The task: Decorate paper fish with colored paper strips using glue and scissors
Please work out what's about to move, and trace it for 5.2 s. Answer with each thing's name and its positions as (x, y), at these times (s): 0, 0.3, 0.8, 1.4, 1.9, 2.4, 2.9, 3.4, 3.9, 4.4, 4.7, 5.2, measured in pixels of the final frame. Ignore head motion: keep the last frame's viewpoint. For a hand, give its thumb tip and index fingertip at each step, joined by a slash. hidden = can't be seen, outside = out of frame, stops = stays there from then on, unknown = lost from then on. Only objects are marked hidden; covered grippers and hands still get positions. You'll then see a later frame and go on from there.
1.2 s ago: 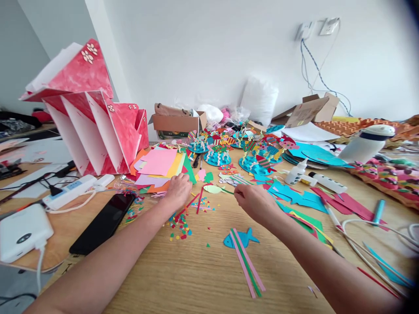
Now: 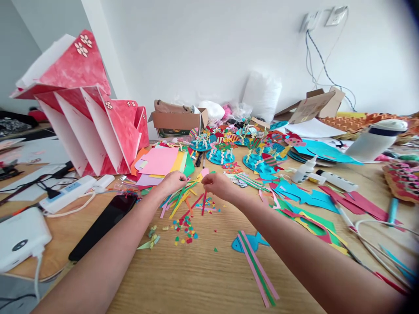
thin green paper strip: hidden hidden hidden hidden hidden (195, 181) (209, 175) (210, 172) (199, 176) (174, 169) (173, 168) hidden
left hand: (185, 183)/(186, 186) (184, 183)/(186, 186) (181, 182)/(185, 184) (183, 183)/(187, 184) (184, 180)/(191, 181) (189, 186)/(191, 187) (190, 173)/(189, 176) (200, 173)/(204, 182) (186, 184)/(182, 190) (173, 175)/(174, 176) (170, 176)/(171, 179) (171, 190)/(176, 195)
right hand: (202, 187)/(202, 185) (191, 184)/(192, 181) (191, 187)/(191, 183) (194, 188)/(194, 183) (193, 181)/(193, 179) (200, 175)/(200, 177) (222, 170)/(223, 168) (223, 166)/(225, 164) (214, 173)/(214, 172) (185, 202)/(180, 204) (178, 201)/(176, 203) (175, 200)/(172, 202)

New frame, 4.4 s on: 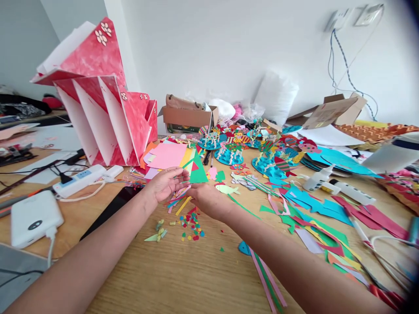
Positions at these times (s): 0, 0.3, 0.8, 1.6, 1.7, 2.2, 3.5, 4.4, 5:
thin green paper strip: (185, 166) (184, 165) hidden hidden hidden hidden (187, 175) (187, 174) hidden
left hand: (183, 171)/(185, 172) (181, 172)/(181, 175) (180, 186)/(184, 192) (178, 184)/(183, 187) (178, 184)/(184, 187) (180, 183)/(186, 185) (183, 183)/(183, 180) (179, 174)/(177, 178) (180, 181)/(180, 184)
right hand: (193, 200)/(188, 201) (186, 198)/(183, 200) (183, 196)/(179, 198) (188, 195)/(187, 198) (189, 194)/(186, 196) (190, 195)/(188, 199) (194, 180)/(195, 178) (193, 183)/(193, 179) (228, 188)/(229, 185)

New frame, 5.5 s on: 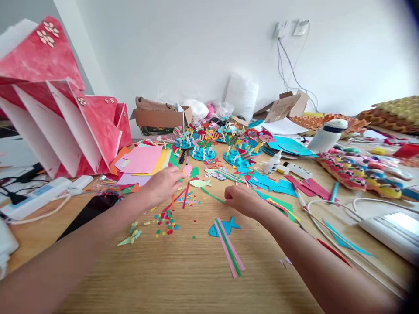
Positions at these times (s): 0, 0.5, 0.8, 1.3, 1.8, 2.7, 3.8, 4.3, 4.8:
long green paper strip: (215, 197) (217, 195) (223, 188) (259, 236) (274, 252) (246, 241) (236, 241) stops
left hand: (181, 180)/(186, 180) (200, 187)/(202, 191) (206, 184)/(205, 188) (237, 208)/(240, 207) (236, 198)/(236, 194) (233, 210)/(227, 212) (222, 213)/(219, 216) stops
right hand: (228, 201)/(227, 201) (222, 199)/(222, 194) (232, 191)/(229, 193) (267, 219)/(255, 227) (265, 249)/(270, 262) (251, 262)/(248, 264) (248, 260)/(244, 266) (248, 261)/(244, 271) (249, 261)/(242, 271)

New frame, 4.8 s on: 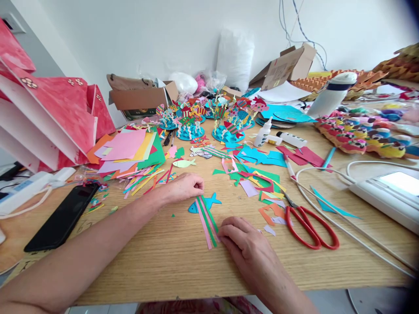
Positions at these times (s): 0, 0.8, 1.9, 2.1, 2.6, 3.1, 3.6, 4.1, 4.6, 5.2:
left hand: (201, 192)/(200, 195) (201, 193)/(200, 196) (200, 194)/(200, 195) (200, 194)/(200, 194) (200, 194)/(201, 195) (199, 195)/(200, 195) (200, 195)/(200, 194) (203, 196)/(207, 201) (203, 203)/(209, 209) (208, 199)/(212, 207)
right hand: (223, 233)/(217, 242) (224, 234)/(217, 243) (224, 236)/(216, 245) (225, 242)/(217, 250) (221, 218)/(209, 219) (222, 221)/(210, 222) (222, 227)/(211, 227) (219, 227)/(211, 227) (221, 225)/(215, 229) (266, 217)/(259, 221)

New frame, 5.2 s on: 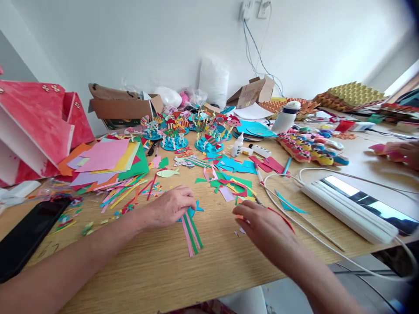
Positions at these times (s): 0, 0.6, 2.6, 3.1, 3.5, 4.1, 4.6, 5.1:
red-handled scissors: (276, 215) (266, 218) (279, 192) (254, 186) (245, 183) (233, 217) stops
green paper offcut: (209, 182) (209, 182) (217, 183) (221, 173) (213, 166) (214, 167) stops
left hand: (191, 207)/(194, 214) (200, 181)/(206, 177) (202, 185)/(206, 181) (206, 158)/(212, 158) (225, 179)/(219, 183) (221, 175)/(217, 177) (227, 182)/(219, 182) (227, 183)/(219, 183)
right hand: (240, 218)/(235, 223) (274, 221)/(274, 225) (249, 196)/(247, 192) (232, 187)/(235, 188) (223, 180)/(227, 183) (223, 204)/(228, 225) (223, 205)/(227, 225) (223, 206)/(232, 227)

